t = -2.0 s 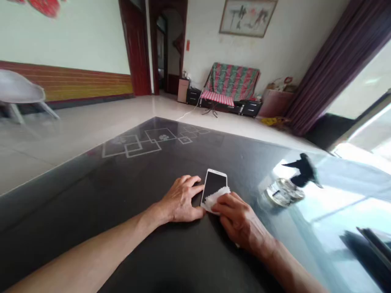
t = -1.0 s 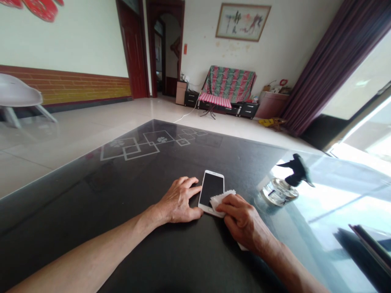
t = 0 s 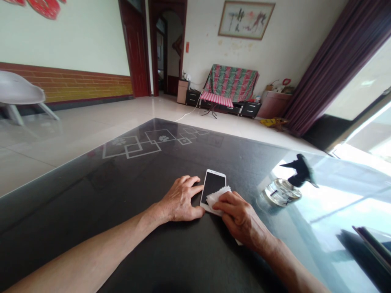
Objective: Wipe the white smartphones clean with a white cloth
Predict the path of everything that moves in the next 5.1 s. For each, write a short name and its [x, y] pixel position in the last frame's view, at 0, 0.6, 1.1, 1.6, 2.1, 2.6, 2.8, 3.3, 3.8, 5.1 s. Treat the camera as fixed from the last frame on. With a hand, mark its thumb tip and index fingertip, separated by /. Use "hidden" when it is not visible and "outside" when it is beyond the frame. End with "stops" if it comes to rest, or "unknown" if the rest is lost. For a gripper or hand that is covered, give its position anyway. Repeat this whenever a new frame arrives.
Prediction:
white cloth: [219, 199] [219, 198] [219, 203] [220, 200] [221, 200] [222, 202] [222, 198] [219, 180] [215, 168] [227, 173]
right hand: [224, 210]/[212, 210] [223, 209]/[211, 210] [228, 214]/[215, 216] [225, 214]/[212, 215] [226, 217]/[213, 217] [225, 218]/[212, 217] [224, 212]/[210, 209] [221, 190]/[208, 187] [216, 175]/[205, 173] [228, 178]/[221, 177]

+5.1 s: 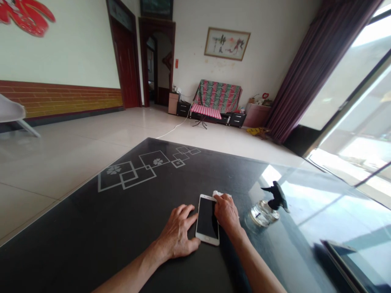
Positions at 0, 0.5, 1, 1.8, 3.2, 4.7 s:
white cloth: [218, 196] [223, 214] [226, 237] [221, 196] [203, 212] [210, 231]
left hand: [197, 241]/[202, 216] [197, 239]/[201, 216] [196, 238]/[201, 216] [195, 242]/[200, 216] [183, 232]/[194, 205] [190, 205]/[201, 206]
right hand: [219, 202]/[213, 200] [221, 225]/[212, 217] [222, 251]/[211, 238] [219, 202]/[211, 200] [202, 224]/[189, 223] [211, 248]/[199, 246]

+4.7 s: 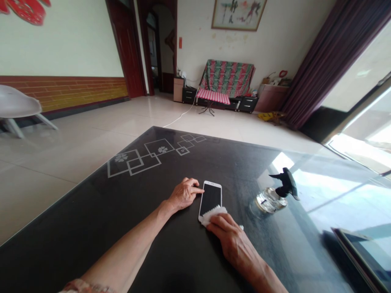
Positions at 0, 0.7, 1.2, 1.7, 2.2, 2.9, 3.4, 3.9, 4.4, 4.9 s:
white cloth: [213, 215] [208, 213] [213, 215] [229, 218] [231, 217] [230, 199] [228, 183] [231, 200] [229, 184] [226, 180]
left hand: [195, 191]/[205, 192] [194, 190]/[205, 192] [195, 190]/[205, 192] [195, 191]/[205, 192] [195, 191]/[205, 193] [193, 191]/[205, 192] [193, 192]/[205, 192] [195, 191]/[206, 192] [193, 192]/[207, 193] [204, 214]/[203, 198]
right hand: [213, 231]/[201, 228] [204, 229]/[197, 230] [212, 232]/[204, 232] [228, 236]/[217, 233] [229, 226]/[219, 222] [225, 203]/[218, 207] [224, 187]/[218, 189] [225, 205]/[217, 207] [224, 187]/[218, 190] [223, 184]/[218, 189]

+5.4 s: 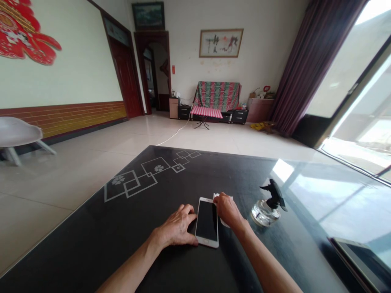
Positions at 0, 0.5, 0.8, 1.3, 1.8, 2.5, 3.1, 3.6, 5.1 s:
white cloth: [219, 199] [218, 195] [224, 203] [233, 213] [229, 209] [232, 215] [222, 198] [232, 213] [225, 223]
left hand: [198, 246]/[200, 223] [201, 248]/[201, 224] [192, 242]/[199, 223] [196, 225]/[197, 209] [201, 236]/[198, 216] [201, 236]/[198, 217] [201, 236]/[198, 216] [201, 235]/[197, 217] [191, 202]/[194, 198]
right hand: [214, 203]/[214, 202] [217, 197]/[211, 201] [223, 205]/[218, 208] [228, 218]/[221, 217] [224, 212]/[218, 213] [228, 221]/[220, 220] [218, 202]/[213, 205] [227, 221]/[220, 219] [221, 231]/[213, 233]

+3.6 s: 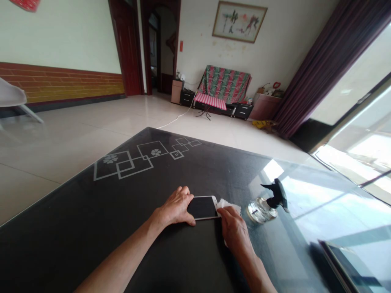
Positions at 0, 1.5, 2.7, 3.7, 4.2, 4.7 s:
white cloth: [229, 208] [221, 216] [211, 186] [208, 209] [206, 205] [199, 197]
left hand: [195, 225]/[192, 207] [187, 191]/[190, 187] [185, 199]/[193, 188] stops
right hand: [223, 214]/[215, 212] [217, 223]/[208, 225] [207, 190]/[200, 192] [213, 200]/[209, 199] [203, 214]/[197, 210] [198, 204]/[190, 204]

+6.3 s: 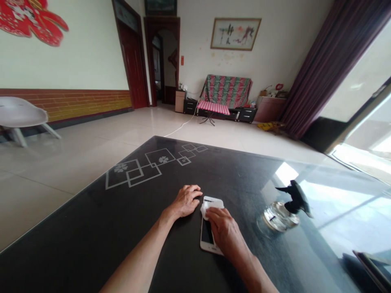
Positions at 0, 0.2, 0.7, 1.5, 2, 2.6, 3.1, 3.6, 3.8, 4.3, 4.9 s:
white cloth: [211, 208] [213, 197] [210, 222] [219, 198] [216, 210] [212, 226] [210, 205] [208, 197] [210, 197] [211, 196] [222, 197]
right hand: [212, 217]/[202, 218] [211, 202]/[203, 203] [212, 235]/[199, 234] [217, 204]/[210, 203] [217, 221]/[210, 221] [211, 239]/[202, 241] [208, 210]/[202, 212] [206, 197]/[202, 198] [210, 196]/[206, 200] [212, 196]/[208, 199] [222, 199]/[220, 204]

